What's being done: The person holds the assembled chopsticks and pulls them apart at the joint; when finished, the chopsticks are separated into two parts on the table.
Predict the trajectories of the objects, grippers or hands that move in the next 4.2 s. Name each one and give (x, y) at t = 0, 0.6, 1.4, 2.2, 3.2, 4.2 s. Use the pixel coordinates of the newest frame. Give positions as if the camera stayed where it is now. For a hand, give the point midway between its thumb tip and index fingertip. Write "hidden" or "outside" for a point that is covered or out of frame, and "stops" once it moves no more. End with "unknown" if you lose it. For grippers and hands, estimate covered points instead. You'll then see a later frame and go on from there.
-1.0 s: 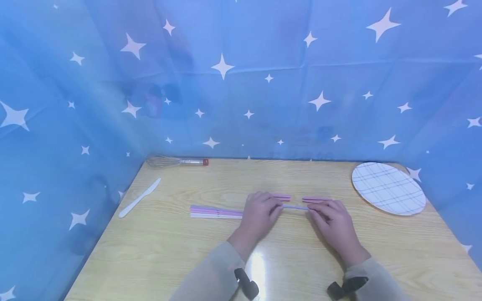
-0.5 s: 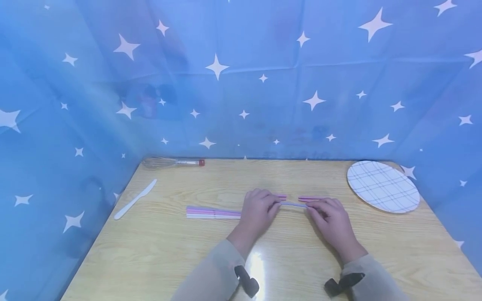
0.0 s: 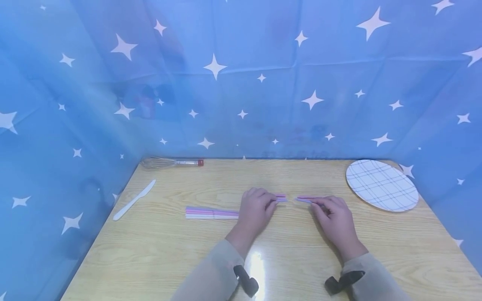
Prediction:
left hand: (283, 200) (281, 201) (281, 199) (277, 191) (288, 207) (219, 206)
right hand: (318, 203) (322, 203) (321, 203) (326, 198) (310, 202) (258, 210)

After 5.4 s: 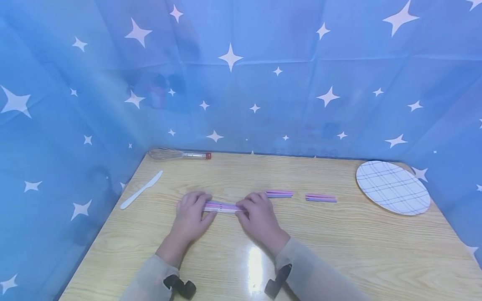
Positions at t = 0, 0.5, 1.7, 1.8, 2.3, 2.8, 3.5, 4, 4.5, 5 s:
blue chopstick half: (206, 202) (207, 202) (207, 201) (208, 201) (215, 201) (226, 200) (247, 197) (264, 199) (275, 201) (284, 201)
blue chopstick half: (232, 206) (234, 207) (236, 203) (237, 203) (244, 204) (255, 202) (276, 199) (293, 201) (304, 205) (314, 204)
left hand: (219, 205) (221, 206) (215, 203) (216, 204) (224, 203) (236, 201) (254, 197) (270, 200) (282, 202) (292, 202)
right hand: (241, 210) (242, 210) (249, 206) (250, 206) (258, 208) (271, 205) (290, 203) (306, 204) (317, 208) (328, 208)

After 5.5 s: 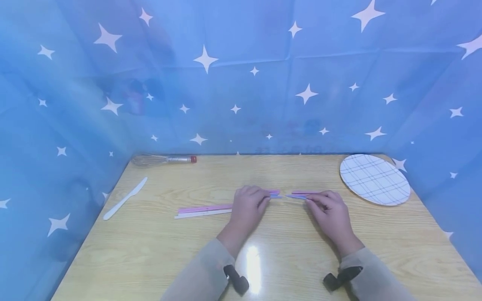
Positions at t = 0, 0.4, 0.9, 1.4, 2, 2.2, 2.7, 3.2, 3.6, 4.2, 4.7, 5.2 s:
left hand: (276, 197) (275, 197) (275, 197) (274, 197) (274, 197) (274, 198) (276, 202) (270, 204) (261, 203) (248, 203) (227, 205) (212, 200)
right hand: (314, 201) (318, 199) (322, 200) (322, 201) (320, 200) (320, 200) (321, 197) (301, 199) (289, 202) (266, 204) (247, 204) (228, 206)

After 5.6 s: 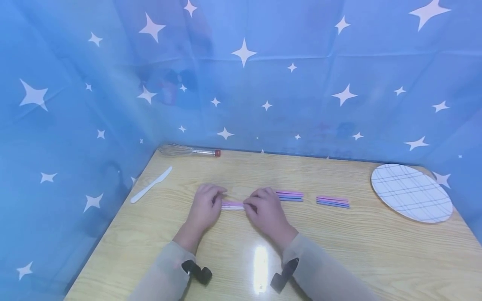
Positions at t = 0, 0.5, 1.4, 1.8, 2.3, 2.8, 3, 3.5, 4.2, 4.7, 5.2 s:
pink chopstick half: (218, 202) (218, 202) (222, 193) (222, 192) (222, 193) (226, 196) (228, 196) (236, 197) (257, 198) (273, 200) (285, 200)
pink chopstick half: (241, 203) (241, 204) (245, 198) (247, 196) (248, 198) (253, 201) (253, 201) (262, 203) (284, 203) (299, 204) (311, 204)
left hand: (230, 194) (230, 196) (230, 191) (230, 191) (233, 195) (235, 197) (236, 197) (244, 199) (265, 200) (281, 201) (292, 201)
right hand: (250, 205) (248, 206) (253, 200) (256, 199) (257, 203) (261, 205) (262, 207) (270, 207) (291, 207) (308, 206) (320, 206)

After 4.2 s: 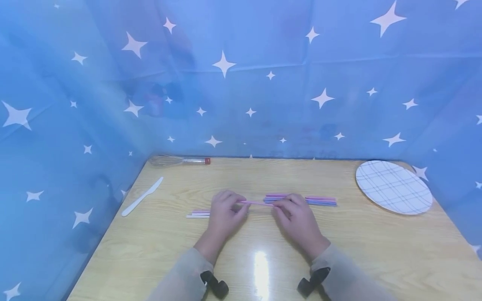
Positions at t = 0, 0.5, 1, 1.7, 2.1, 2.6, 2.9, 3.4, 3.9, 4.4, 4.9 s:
pink chopstick half: (246, 201) (260, 202) (271, 201) (287, 202) (287, 202) (286, 202) (284, 202) (280, 204) (280, 204) (279, 203) hidden
pink chopstick half: (272, 205) (287, 204) (298, 204) (314, 204) (314, 205) (315, 205) (319, 204) stops
left hand: (254, 202) (269, 203) (280, 202) (296, 203) stops
right hand: (279, 208) (295, 206) (307, 206) (324, 206) (325, 207) (327, 208) (330, 208) (332, 208) (333, 208) (334, 207) (325, 203)

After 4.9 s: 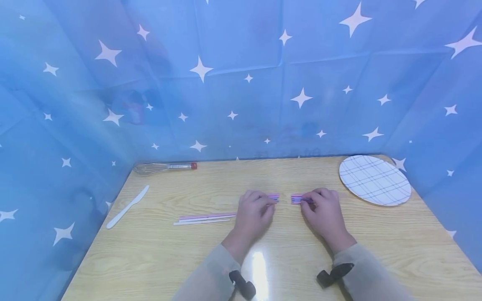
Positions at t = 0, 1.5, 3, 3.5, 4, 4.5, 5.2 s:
pink assembled chopstick: (207, 215) (207, 215) (206, 216) (205, 215) (206, 215) (206, 212) (217, 212)
left hand: (280, 203) (201, 208) (206, 218) (206, 218) (206, 217) (204, 212) (213, 212)
right hand: (309, 200) (251, 211) (222, 217) (222, 219) (222, 217) (224, 215) (237, 215)

